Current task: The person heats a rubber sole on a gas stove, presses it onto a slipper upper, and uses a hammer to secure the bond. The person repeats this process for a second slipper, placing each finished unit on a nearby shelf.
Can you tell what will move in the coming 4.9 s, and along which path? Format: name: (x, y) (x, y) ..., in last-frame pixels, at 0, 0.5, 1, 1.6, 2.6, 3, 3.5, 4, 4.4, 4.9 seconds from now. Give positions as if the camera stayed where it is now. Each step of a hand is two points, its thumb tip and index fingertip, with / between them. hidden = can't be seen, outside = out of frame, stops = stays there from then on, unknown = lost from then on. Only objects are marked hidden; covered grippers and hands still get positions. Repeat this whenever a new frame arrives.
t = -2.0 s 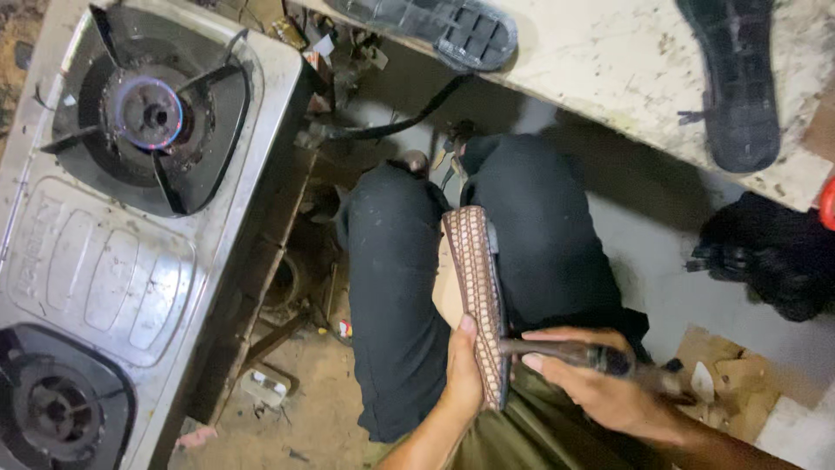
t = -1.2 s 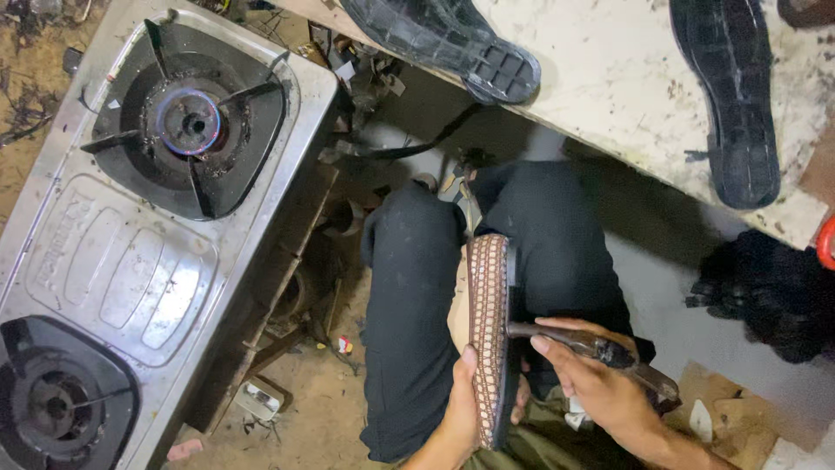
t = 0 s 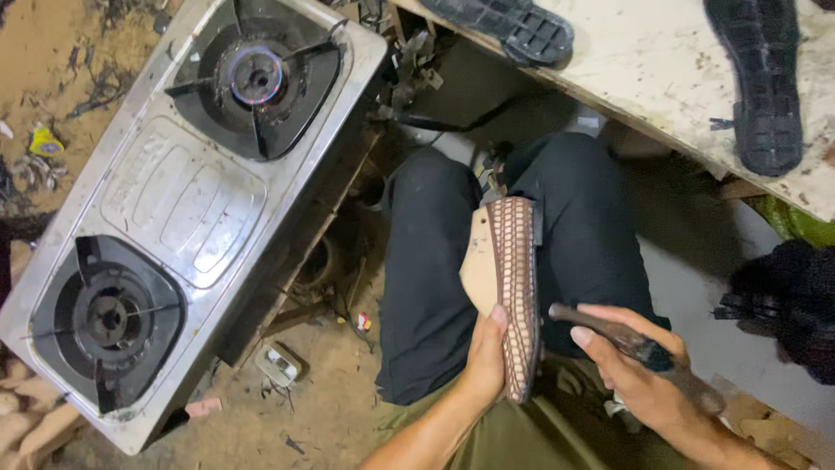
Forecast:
brown woven slipper on a last with black sole: (508, 290) (517, 334) (520, 326) (520, 313) (515, 291) (509, 328) (526, 407) (528, 410) (535, 362) (507, 308)
cobbler's hammer with white wrapped handle: (637, 355) (618, 375) (642, 323) (651, 297) (641, 259) (673, 370) (706, 438) (707, 424) (651, 420) (676, 402)
left hand: (498, 307)/(528, 309) (492, 246)/(491, 236) (522, 265)/(517, 256) (522, 263)/(519, 257) (510, 232)/(510, 227) (531, 373)/(510, 305) (545, 468)/(524, 402) outside/(535, 403) (440, 393)/(447, 363) (496, 311)/(519, 310)
right hand: (575, 345)/(578, 315) (560, 367)/(560, 314) (570, 304)/(562, 290) (580, 295)/(567, 288) (574, 260)/(561, 252) (605, 373)/(583, 337) (622, 453)/(602, 414) (620, 438)/(594, 371) (549, 434)/(549, 330) (608, 383)/(594, 357)

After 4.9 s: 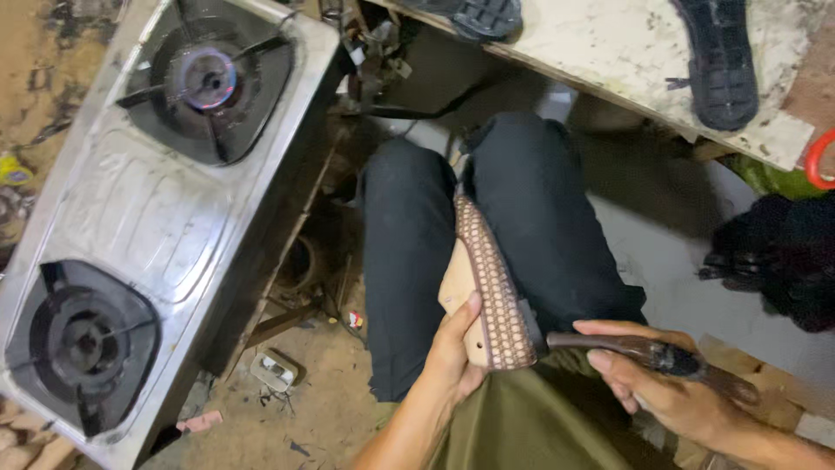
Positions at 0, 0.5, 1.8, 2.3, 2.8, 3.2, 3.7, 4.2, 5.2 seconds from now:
brown woven slipper on a last with black sole: (488, 287) (483, 299) (482, 294) (469, 221) (466, 177) (472, 179) (476, 178) (473, 165) (463, 167)
cobbler's hammer with white wrapped handle: (659, 362) (623, 354) (609, 345) (576, 315) (643, 275) (736, 240) (751, 300) (667, 254) (561, 197)
left hand: (477, 292)/(501, 288) (473, 313)/(481, 298) (476, 322)/(488, 296) (435, 296)/(404, 233) (401, 211)/(394, 182) (411, 212)/(403, 183) (410, 210)/(403, 182) (401, 172)/(402, 154) (428, 217)/(403, 155)
right hand: (592, 350)/(577, 327) (565, 367)/(551, 361) (573, 357)/(570, 349) (565, 335)/(566, 305) (634, 316)/(612, 257) (579, 268)/(568, 239) (662, 318)/(652, 270) (569, 255)/(560, 242) (574, 241)/(573, 183)

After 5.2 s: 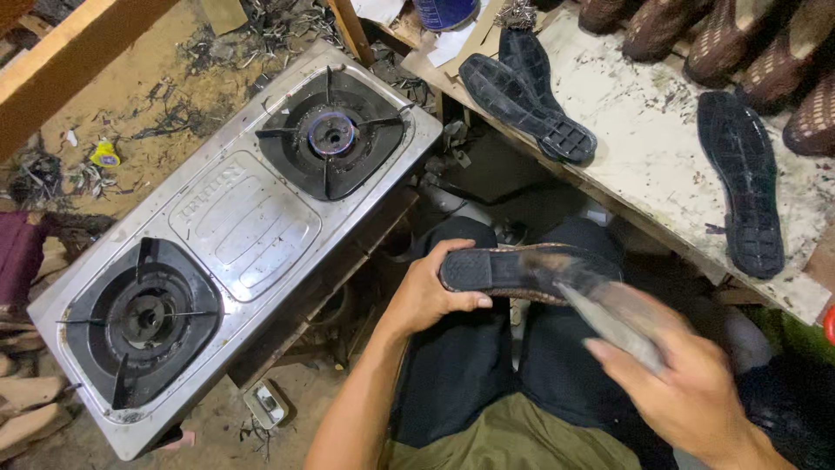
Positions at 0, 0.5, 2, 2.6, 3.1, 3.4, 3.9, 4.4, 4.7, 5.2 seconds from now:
brown woven slipper on a last with black sole: (522, 272) (524, 267) (536, 272) (531, 259) (535, 257) (520, 254) (515, 359) (524, 375) (525, 372) (526, 367)
cobbler's hammer with white wrapped handle: (607, 320) (612, 328) (644, 338) (532, 310) (537, 304) (626, 314) (655, 376) (639, 375) (630, 375) (635, 357)
left hand: (483, 307)/(470, 247) (484, 289)/(470, 246) (481, 288)/(470, 245) (480, 286)/(466, 242) (482, 287)/(466, 243) (470, 259)/(471, 235) (485, 320)/(485, 292) (519, 326)/(521, 294) (520, 333)/(525, 299) (526, 326)/(531, 297)
right hand: (614, 363)/(620, 311) (585, 360)/(591, 327) (617, 372)/(634, 364) (526, 332)/(537, 309) (525, 332)/(532, 305) (588, 338)/(597, 306) (621, 351)/(613, 315) (605, 347)/(585, 333) (582, 348)/(566, 344) (568, 332)/(557, 335)

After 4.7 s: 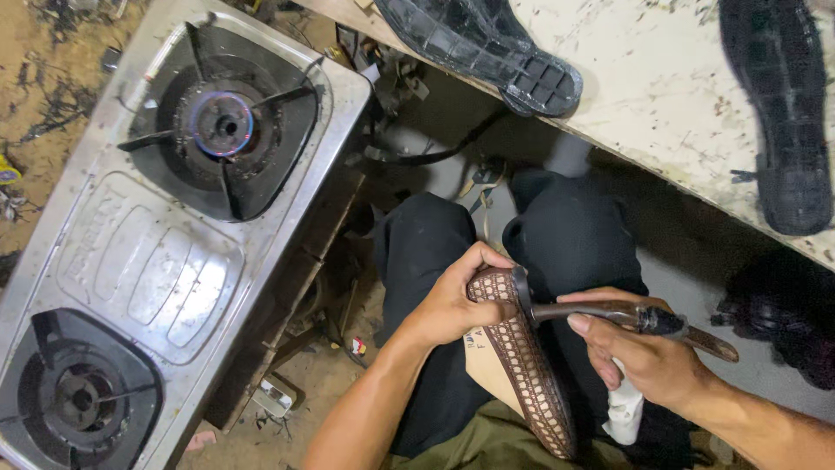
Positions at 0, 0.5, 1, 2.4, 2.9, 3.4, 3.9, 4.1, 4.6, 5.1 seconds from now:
brown woven slipper on a last with black sole: (517, 356) (517, 349) (517, 352) (510, 275) (516, 272) (522, 269) (519, 265) (524, 270) (524, 271) (526, 349)
cobbler's hammer with white wrapped handle: (634, 342) (639, 320) (619, 327) (571, 347) (609, 321) (781, 433) (650, 330) outside (657, 327) (647, 371)
left hand: (506, 313)/(507, 271) (512, 301)/(514, 263) (499, 263)/(500, 254) (455, 324)/(444, 256) (467, 325)/(470, 252) (520, 310)/(556, 214) (514, 314)/(548, 216) (522, 326)/(546, 221) (525, 322)/(553, 217) (526, 385)/(543, 307)
right hand: (578, 320)/(559, 310) (561, 303)/(549, 300) (578, 289)/(559, 274) (558, 370)/(563, 299) (584, 351)/(590, 317) (688, 395)/(679, 400) (631, 358)/(649, 337) outside (651, 344)/(655, 318) (620, 390)/(628, 362)

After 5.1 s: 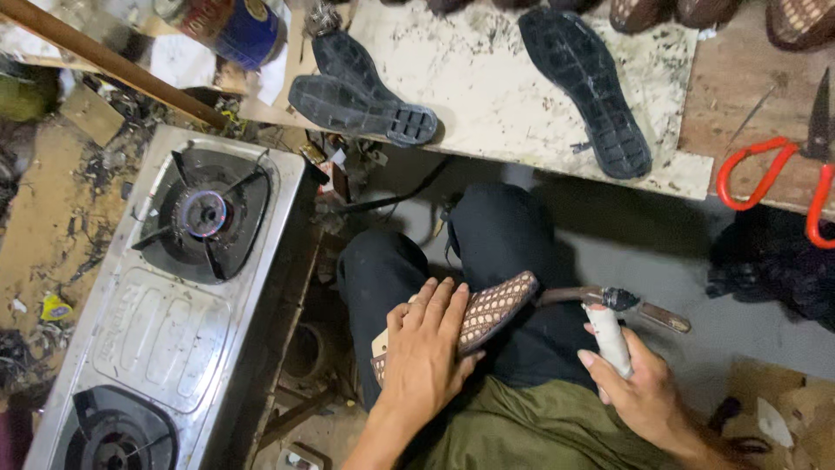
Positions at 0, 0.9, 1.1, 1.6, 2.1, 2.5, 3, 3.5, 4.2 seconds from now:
brown woven slipper on a last with black sole: (463, 324) (456, 298) (448, 297) (446, 295) (459, 339) (458, 335) (453, 329) (462, 326) (488, 323)
cobbler's hammer with white wrapped handle: (607, 333) (735, 359) (575, 281) (652, 350) (623, 269) (601, 271) (668, 210) (759, 91) (732, 113)
left hand: (476, 360)/(462, 282) (467, 306)/(461, 264) (457, 299)/(452, 263) (457, 298)/(462, 263) (465, 349)/(468, 294) (453, 345)/(454, 288) (446, 344)/(446, 289) (484, 353)/(464, 285) (418, 322)/(397, 229)
right hand: (586, 357)/(591, 331) (606, 325)/(616, 309) (577, 325)/(585, 300) (590, 359)/(588, 332) (614, 312)/(630, 278) (599, 300)/(612, 267) (651, 237)/(678, 223) (764, 138)/(796, 83) (532, 354)/(518, 293)

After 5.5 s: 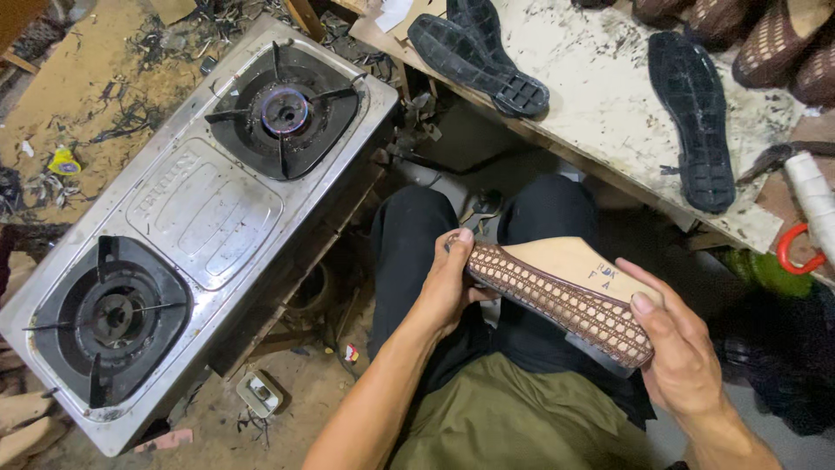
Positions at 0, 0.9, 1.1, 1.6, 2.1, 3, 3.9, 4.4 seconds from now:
brown woven slipper on a last with black sole: (558, 298) (569, 318) (522, 346) (498, 337) (497, 341) hidden hidden hidden
left hand: (464, 233)/(470, 230) (477, 300)/(480, 306) (516, 318)/(530, 278) (502, 291)/(502, 268) (506, 291)/(506, 273) unknown
right hand: (641, 298)/(618, 267) (644, 287)/(617, 251) (566, 281)/(543, 264) (552, 312)/(545, 273) (553, 317)/(541, 278) unknown

